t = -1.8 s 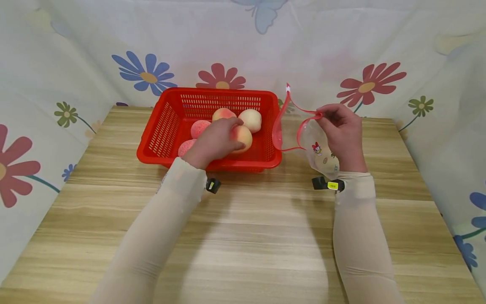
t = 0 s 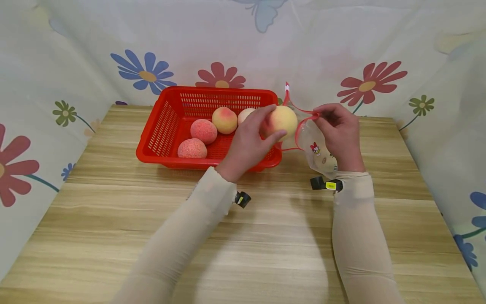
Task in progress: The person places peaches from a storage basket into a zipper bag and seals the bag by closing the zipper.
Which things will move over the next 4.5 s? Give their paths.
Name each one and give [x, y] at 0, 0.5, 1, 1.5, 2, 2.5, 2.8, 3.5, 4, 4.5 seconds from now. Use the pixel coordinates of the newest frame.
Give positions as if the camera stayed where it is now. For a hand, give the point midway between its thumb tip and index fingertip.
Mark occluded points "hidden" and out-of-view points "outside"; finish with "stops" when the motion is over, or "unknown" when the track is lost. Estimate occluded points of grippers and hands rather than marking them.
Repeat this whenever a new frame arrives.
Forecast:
clear zipper bag with red seal: [310, 140] [310, 140] [310, 140] [309, 140] [308, 140] [321, 136] [327, 123] [341, 124] [329, 129] [321, 133]
yellow peach with pink blush: [283, 122] [283, 122] [284, 125] [314, 149] [314, 149] [316, 148] [311, 137] [335, 141] [332, 138] [332, 138]
left hand: [275, 121] [277, 120] [283, 120] [271, 120] [268, 122] [286, 116] [286, 91] [296, 107] [285, 115] [273, 120]
right hand: [309, 113] [308, 112] [308, 113] [309, 112] [311, 111] [333, 101] [369, 86] [371, 73] [343, 85] [313, 102]

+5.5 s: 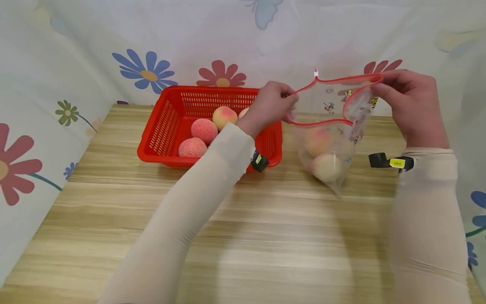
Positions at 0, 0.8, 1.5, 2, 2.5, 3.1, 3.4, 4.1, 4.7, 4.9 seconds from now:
clear zipper bag with red seal: [330, 128] [326, 133] [316, 135] [315, 136] stops
yellow peach with pink blush: [318, 142] [338, 139] [333, 143] stops
left hand: [293, 102] [277, 120] [270, 124] [250, 127] [229, 131] [210, 133] [205, 135] [198, 144] [199, 150] [200, 149]
right hand: [364, 84] [331, 96] [326, 102] [322, 102] [322, 104] [319, 105] [317, 105] stops

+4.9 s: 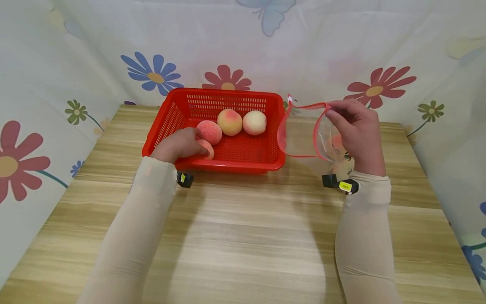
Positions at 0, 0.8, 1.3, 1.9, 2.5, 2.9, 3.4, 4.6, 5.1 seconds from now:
speckled pink peach: [203, 150] [213, 145] [226, 145] [241, 144] [255, 136] [264, 134] [276, 132] [288, 137] [290, 137]
left hand: [204, 150] [214, 141] [226, 140] [240, 137] [252, 131] [261, 128] [272, 126] [289, 135] [289, 136]

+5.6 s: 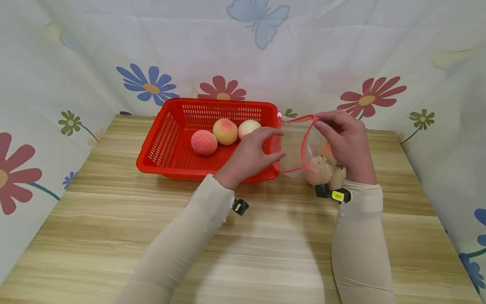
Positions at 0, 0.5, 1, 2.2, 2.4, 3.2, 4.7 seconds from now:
left hand: [278, 144] [273, 142] [265, 138] [229, 110] [224, 107] [211, 119] [210, 140]

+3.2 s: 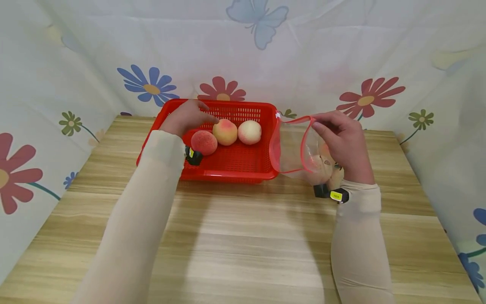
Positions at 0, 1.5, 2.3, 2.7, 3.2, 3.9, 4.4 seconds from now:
speckled pink peach: [204, 143] [206, 143] [206, 141] [209, 139] [219, 134] [231, 133] [240, 133]
left hand: [211, 120] [210, 140] [212, 138] [213, 138] [222, 132] [233, 130] [241, 131]

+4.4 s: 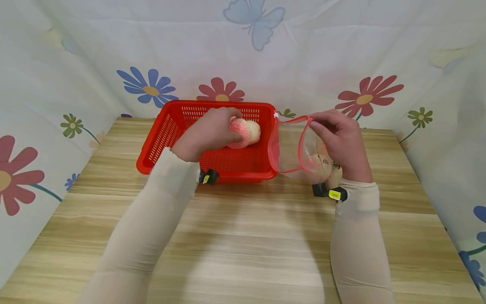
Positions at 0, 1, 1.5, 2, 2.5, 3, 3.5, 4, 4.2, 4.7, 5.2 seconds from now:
speckled pink peach: [238, 133] [254, 139] [263, 140] [270, 141] [274, 142] [275, 144] [278, 144] [297, 159] stops
left hand: [239, 131] [252, 137] [260, 137] [267, 139] [272, 141] [274, 143] [277, 142] [273, 145] [271, 144] [270, 137] [263, 129]

